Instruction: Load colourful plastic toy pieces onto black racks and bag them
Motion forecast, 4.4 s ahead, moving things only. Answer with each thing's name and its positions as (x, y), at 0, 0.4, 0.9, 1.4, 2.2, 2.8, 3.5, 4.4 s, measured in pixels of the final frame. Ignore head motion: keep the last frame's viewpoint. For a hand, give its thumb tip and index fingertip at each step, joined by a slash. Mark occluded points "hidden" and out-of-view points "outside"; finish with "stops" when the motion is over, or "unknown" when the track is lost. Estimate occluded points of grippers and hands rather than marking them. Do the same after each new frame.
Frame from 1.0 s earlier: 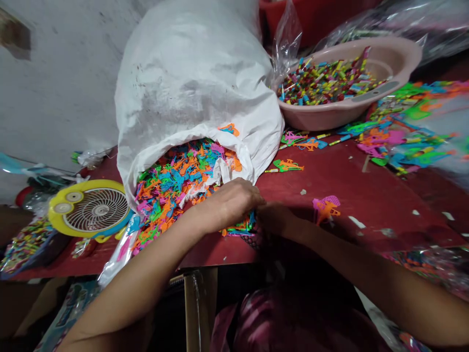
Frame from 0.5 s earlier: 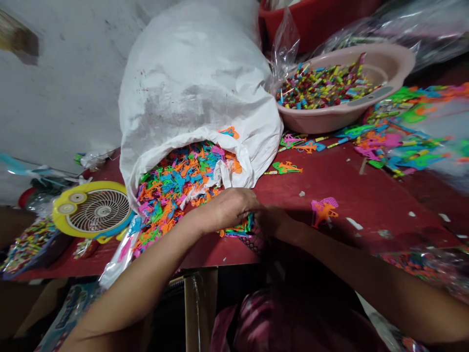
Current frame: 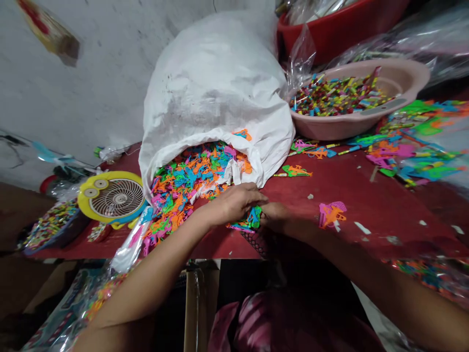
black rack loaded with colourful toy pieces: (247, 220) (247, 224) (249, 218) (232, 208) stops
bunch of green, blue and pink toy guns: hidden hidden hidden hidden (274, 207) (302, 203) (315, 192) (317, 198)
left hand: (255, 204)/(270, 204) (262, 204)/(272, 191) (247, 208)/(260, 197) (277, 236)/(286, 228) (285, 229)/(278, 212) (299, 224)/(303, 212) (302, 216)/(303, 217) (308, 211)/(310, 215)
right hand: (250, 214)/(250, 210) (259, 213)/(254, 213) (259, 210)/(258, 209) unknown

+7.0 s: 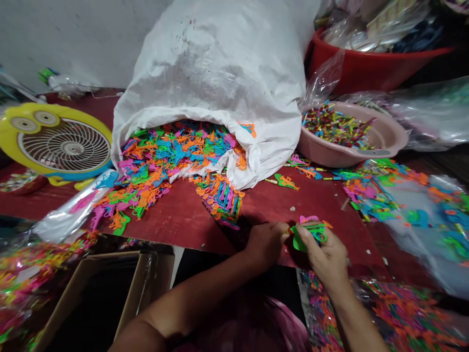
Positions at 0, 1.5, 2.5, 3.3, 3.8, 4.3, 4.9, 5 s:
black rack loaded with colourful toy pieces: (220, 199) (220, 199) (228, 206) (229, 209) (228, 211) (232, 208) (240, 204) (244, 206)
bunch of green, blue and pink toy guns: (309, 233) (267, 210) (243, 207) hidden hidden hidden hidden hidden
green and orange toy guns: (284, 182) (284, 182) (284, 182) (284, 182) (284, 182) (284, 182) (281, 188) (283, 201)
left hand: (287, 234)/(285, 237) (239, 244)/(252, 233) (228, 205)/(240, 193) (257, 208)/(253, 204) (251, 204)/(252, 204) (250, 211)/(255, 195) (246, 192)/(247, 184) (255, 188)/(250, 177)
right hand: (300, 229)/(297, 230) (262, 218)/(261, 214) (244, 211)/(245, 210) (240, 212)/(234, 208) (236, 211)/(232, 211) (244, 216)/(242, 217) (298, 197)/(293, 197) (298, 207)/(294, 209)

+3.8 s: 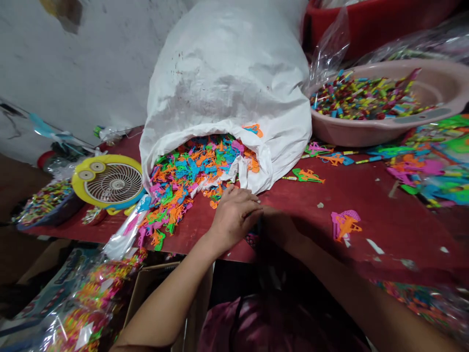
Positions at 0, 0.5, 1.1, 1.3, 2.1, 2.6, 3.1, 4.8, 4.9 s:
black rack loaded with colourful toy pieces: (246, 219) (249, 215) (258, 210) (262, 212) (262, 208) (262, 208) (264, 207) (258, 211) (259, 209)
green and orange toy guns: (308, 176) (308, 176) (304, 185) (309, 199) (319, 197) (322, 188) hidden (282, 199) (281, 199)
left hand: (264, 211)/(266, 210) (263, 219)/(266, 201) (257, 199)/(257, 190) (266, 193)/(260, 182) (268, 191)/(260, 187) (279, 225)/(274, 191) (275, 220)/(273, 190) (281, 205)/(282, 202) (280, 205)/(282, 201)
right hand: (256, 217)/(252, 217) (264, 222)/(263, 223) (325, 193)/(319, 193) (325, 204)/(323, 206) (319, 193)/(310, 196) (325, 198)/(329, 202) unknown

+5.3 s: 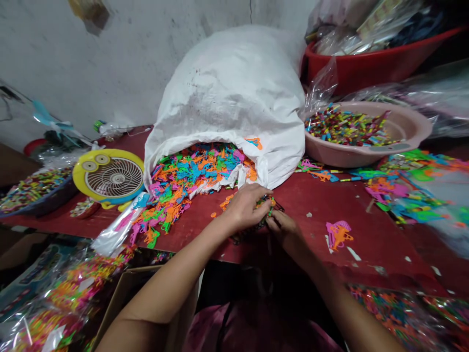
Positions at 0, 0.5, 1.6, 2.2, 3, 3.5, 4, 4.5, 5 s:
black rack loaded with colourful toy pieces: (255, 215) (255, 209) (233, 219) (237, 221) (256, 225) (257, 223) (249, 222) (251, 223) (245, 230)
green and orange toy guns: (267, 203) (268, 204) (258, 224) (254, 222) hidden hidden hidden hidden hidden
blue and orange toy gun: hidden hidden hidden hidden hidden (428, 194) (315, 224) (278, 224) (284, 227)
left hand: (270, 202)/(272, 197) (274, 206)/(266, 206) (257, 226)/(253, 226) (257, 229)/(254, 211) (257, 242)/(252, 231) (263, 242)/(266, 214) (253, 244)/(255, 229) (273, 237)/(263, 209) (247, 230)/(255, 214)

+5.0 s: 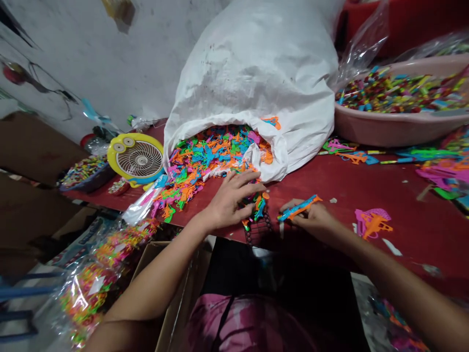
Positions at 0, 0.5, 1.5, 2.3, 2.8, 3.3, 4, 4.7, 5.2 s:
black rack loaded with colourful toy pieces: (254, 206) (244, 201) (240, 194) (245, 194) (244, 198) (241, 195) (240, 193) (257, 185) (261, 186)
blue and orange toy gun: (300, 208) (275, 211) (264, 200) (263, 206) (262, 210) (274, 207) (291, 203) (282, 211) (271, 208)
left hand: (255, 206)/(266, 191) (250, 206)/(263, 192) (258, 212)/(254, 208) (264, 204)/(263, 203) (260, 203)/(256, 203) (263, 202)/(262, 205) (235, 231)/(223, 219) (237, 218)/(244, 200) (238, 215)/(247, 198)
right hand: (288, 217)/(283, 217) (268, 216)/(262, 217) (261, 214)/(263, 215) unknown

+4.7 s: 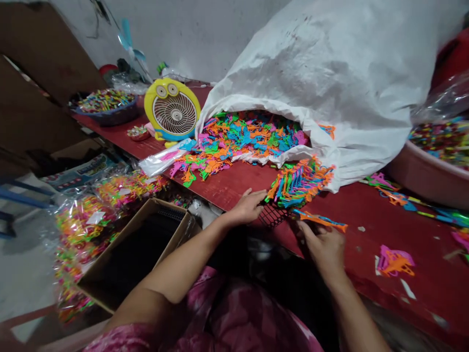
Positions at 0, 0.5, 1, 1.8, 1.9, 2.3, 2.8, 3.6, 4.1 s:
black rack loaded with colourful toy pieces: (296, 186) (299, 189) (299, 187) (301, 184) (302, 184) (300, 185) (304, 180) (303, 182) (295, 186)
blue and orange toy gun: (320, 220) (306, 214) (300, 210) hidden hidden hidden hidden hidden hidden
left hand: (262, 209)/(274, 195) (262, 206)/(276, 194) (263, 208)/(274, 194) (299, 205)/(292, 205) (299, 204)/(292, 205) (299, 203)/(290, 206) (305, 198)/(298, 198) (304, 198)/(301, 190) (268, 209)/(273, 202)
right hand: (299, 222)/(300, 230) (289, 217)/(297, 235) (289, 214)/(296, 225) (287, 213)/(286, 215) (287, 213)/(287, 214) (287, 214)/(287, 216) (286, 208)/(287, 212) (287, 209)/(286, 207) (292, 217)/(298, 202)

